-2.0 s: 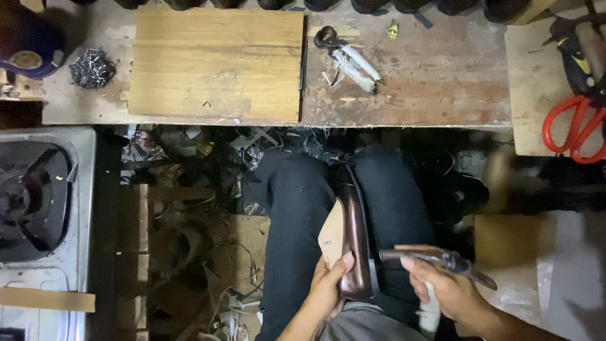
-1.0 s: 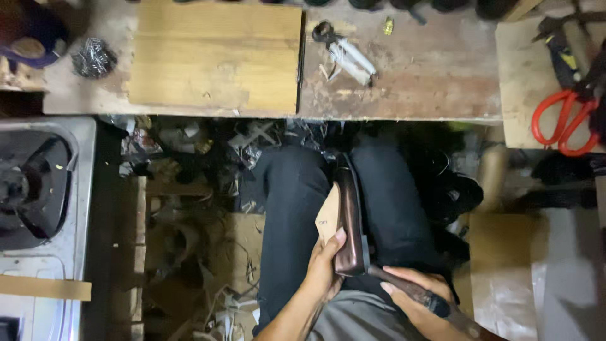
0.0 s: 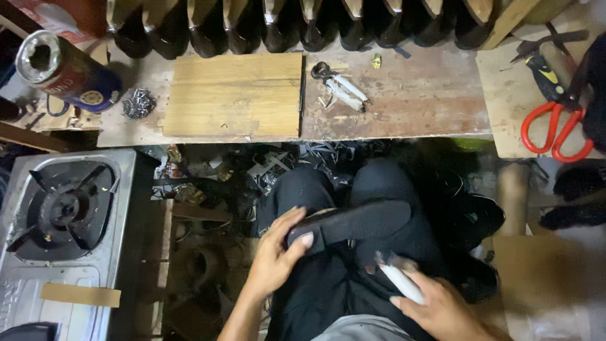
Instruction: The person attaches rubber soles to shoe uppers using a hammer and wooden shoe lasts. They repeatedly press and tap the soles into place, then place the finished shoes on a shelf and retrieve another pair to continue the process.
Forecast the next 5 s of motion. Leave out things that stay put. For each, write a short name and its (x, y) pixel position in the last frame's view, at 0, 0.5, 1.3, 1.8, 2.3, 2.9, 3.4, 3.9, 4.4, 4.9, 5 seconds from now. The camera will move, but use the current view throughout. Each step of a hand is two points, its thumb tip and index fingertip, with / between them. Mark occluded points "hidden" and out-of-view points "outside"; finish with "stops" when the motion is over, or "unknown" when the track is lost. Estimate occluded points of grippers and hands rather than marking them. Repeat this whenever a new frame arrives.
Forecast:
brown shoe on wooden last: (348, 224) (354, 199) (357, 198) (360, 195) (360, 199) stops
hammer with white-wrapped handle: (398, 278) (365, 229) (403, 221) (422, 226) (471, 233) (477, 260) (388, 223) (403, 228) (461, 238) (538, 269) (435, 228)
left hand: (310, 238)/(305, 212) (310, 197)/(311, 191) (343, 224)/(341, 169) (348, 225)/(344, 167) (346, 229)/(341, 171) (346, 228)/(340, 173) (348, 228)/(337, 176) (346, 224)/(336, 176) (343, 225)/(334, 179) (341, 225)/(336, 176) (343, 225)/(337, 174)
right hand: (398, 297)/(399, 263) (375, 256)/(372, 234) (408, 245)/(414, 232) (424, 252)/(429, 241) (444, 243)/(448, 234) (416, 249)/(423, 240) (389, 249)/(394, 236) (402, 253)/(409, 249) (442, 255)/(444, 247) (478, 258)/(472, 249) (440, 247)/(445, 250)

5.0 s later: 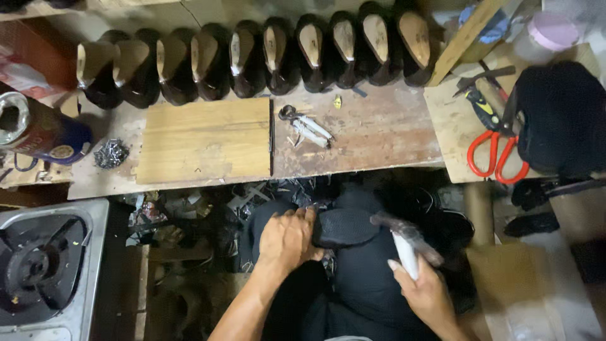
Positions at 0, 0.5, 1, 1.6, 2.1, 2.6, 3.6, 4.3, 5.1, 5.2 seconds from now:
brown shoe on wooden last: (331, 228) (331, 245) (350, 244) (359, 247) (353, 245) (354, 229) (344, 200) outside outside outside
hammer with white-wrapped handle: (405, 251) (429, 153) stops
left hand: (320, 255)/(311, 206) (331, 264)/(329, 239) (330, 252)/(333, 222) (323, 254)/(323, 215) (293, 234)/(300, 209) (284, 205)/(304, 199) (265, 184)/(275, 162) (310, 176)/(301, 156) (305, 145)/(298, 132) (302, 143)/(296, 132)
right hand: (412, 269)/(419, 271) (433, 172)/(444, 149) (357, 257)/(360, 226) (391, 273)/(385, 240) (389, 267)/(375, 229) (396, 227)/(372, 214) (388, 211)/(380, 176) outside (543, 51)/(575, 19) (562, 78)/(605, 53)

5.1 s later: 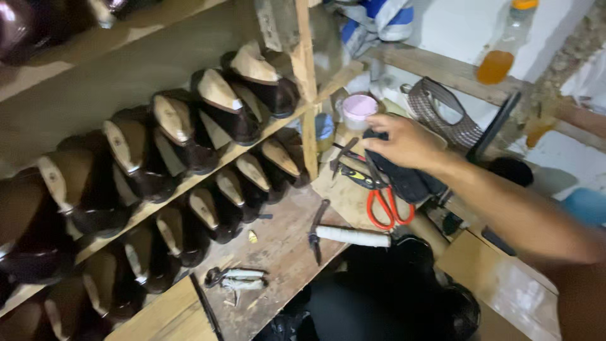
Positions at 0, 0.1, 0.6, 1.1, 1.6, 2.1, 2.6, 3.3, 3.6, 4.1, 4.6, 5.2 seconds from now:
stack of black rubber soles: hidden hidden hidden hidden (409, 143) (408, 149) (354, 212) outside outside outside outside outside
stack of black rubber soles: (405, 170) (405, 170) (407, 158) (406, 158) (415, 162) (424, 161) (392, 205) (220, 309) (209, 311) (208, 309) (219, 295) (214, 299)
left hand: (242, 306)/(231, 296) (240, 301)/(230, 293) (217, 299)/(214, 294) (360, 192)/(353, 184) (399, 155)/(373, 143) (390, 157)/(363, 149) (357, 225)/(343, 207) outside outside outside outside outside
right hand: (356, 143)/(360, 113) (382, 146)/(392, 117) (385, 151)/(410, 134) (387, 150)/(396, 131) (394, 149)/(409, 133) (410, 146)/(404, 140) (384, 207)/(371, 179) (204, 318)/(195, 291) (232, 339)/(213, 300) (252, 322)/(228, 317) (280, 292)/(246, 297) (95, 153)/(43, 117)

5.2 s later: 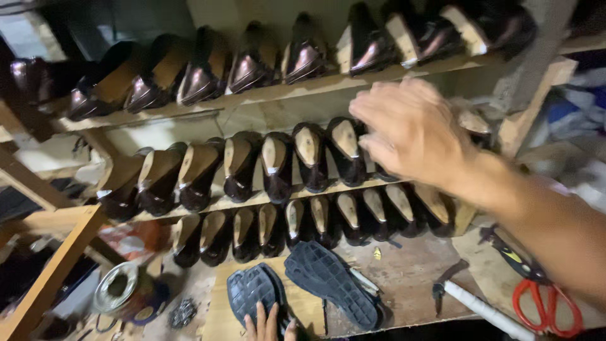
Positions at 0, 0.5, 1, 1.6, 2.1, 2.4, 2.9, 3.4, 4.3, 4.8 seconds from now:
brown shoe on wooden last: (490, 27) (490, 27) (490, 27) (469, 20) (533, 85) (470, 297) outside outside outside outside
single black rubber sole: hidden hidden hidden hidden hidden hidden (331, 284) (329, 281) outside outside
left hand: (304, 302)/(279, 279) (306, 295)/(280, 272) (305, 299)/(278, 276) (301, 300)/(276, 279) (296, 311)/(275, 289) (330, 329)/(303, 289) outside outside outside outside
right hand: (367, 137)/(359, 108) (451, 78)/(446, 2) (420, 74)/(410, 3) (449, 58)/(440, 12) (523, 142)/(542, 102) (519, 324)/(481, 292) outside/(400, 334) (325, 297)/(329, 269) outside outside

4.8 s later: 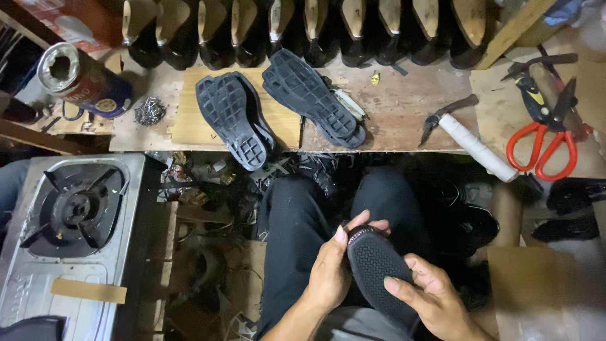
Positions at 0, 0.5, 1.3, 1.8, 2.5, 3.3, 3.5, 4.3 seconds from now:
brown shoe on wooden last: (367, 254) (367, 256) (369, 267) (362, 272) (364, 277) (355, 283) (354, 283) (350, 292)
single black rubber sole: (383, 278) (383, 282) (375, 293) (367, 295) (368, 299) (352, 304) (351, 304) (345, 315)
left hand: (338, 229)/(368, 212) (340, 231)/(370, 216) (349, 260)/(353, 236) (343, 261)/(347, 248) (346, 274)/(350, 258) (336, 289)/(341, 269) (334, 289)/(336, 275) (326, 297)/(327, 283)
right hand: (392, 285)/(389, 275) (390, 285)/(391, 279) (379, 305)/(374, 290) (365, 304)/(366, 298) (362, 302)/(362, 299) (358, 306)/(374, 314) (352, 307)/(369, 314) (371, 314)/(379, 316)

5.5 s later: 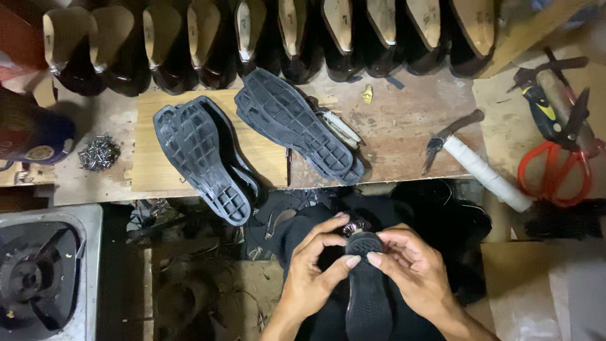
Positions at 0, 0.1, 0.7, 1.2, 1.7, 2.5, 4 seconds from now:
brown shoe on wooden last: (362, 263) (362, 262) (363, 264) (372, 286) (369, 300) (372, 331) (346, 336)
single black rubber sole: (368, 289) (368, 288) (369, 281) (375, 308) (384, 328) outside outside
left hand: (353, 260)/(346, 246) (353, 257)/(346, 246) (353, 245)/(340, 223) (372, 284)/(359, 253) (370, 309)/(360, 282) outside/(374, 313) outside/(328, 336)
right hand: (374, 259)/(376, 240) (374, 257)/(376, 239) (371, 245)/(371, 231) (382, 277)/(383, 260) (381, 314)/(387, 294) (376, 327)/(384, 314) outside

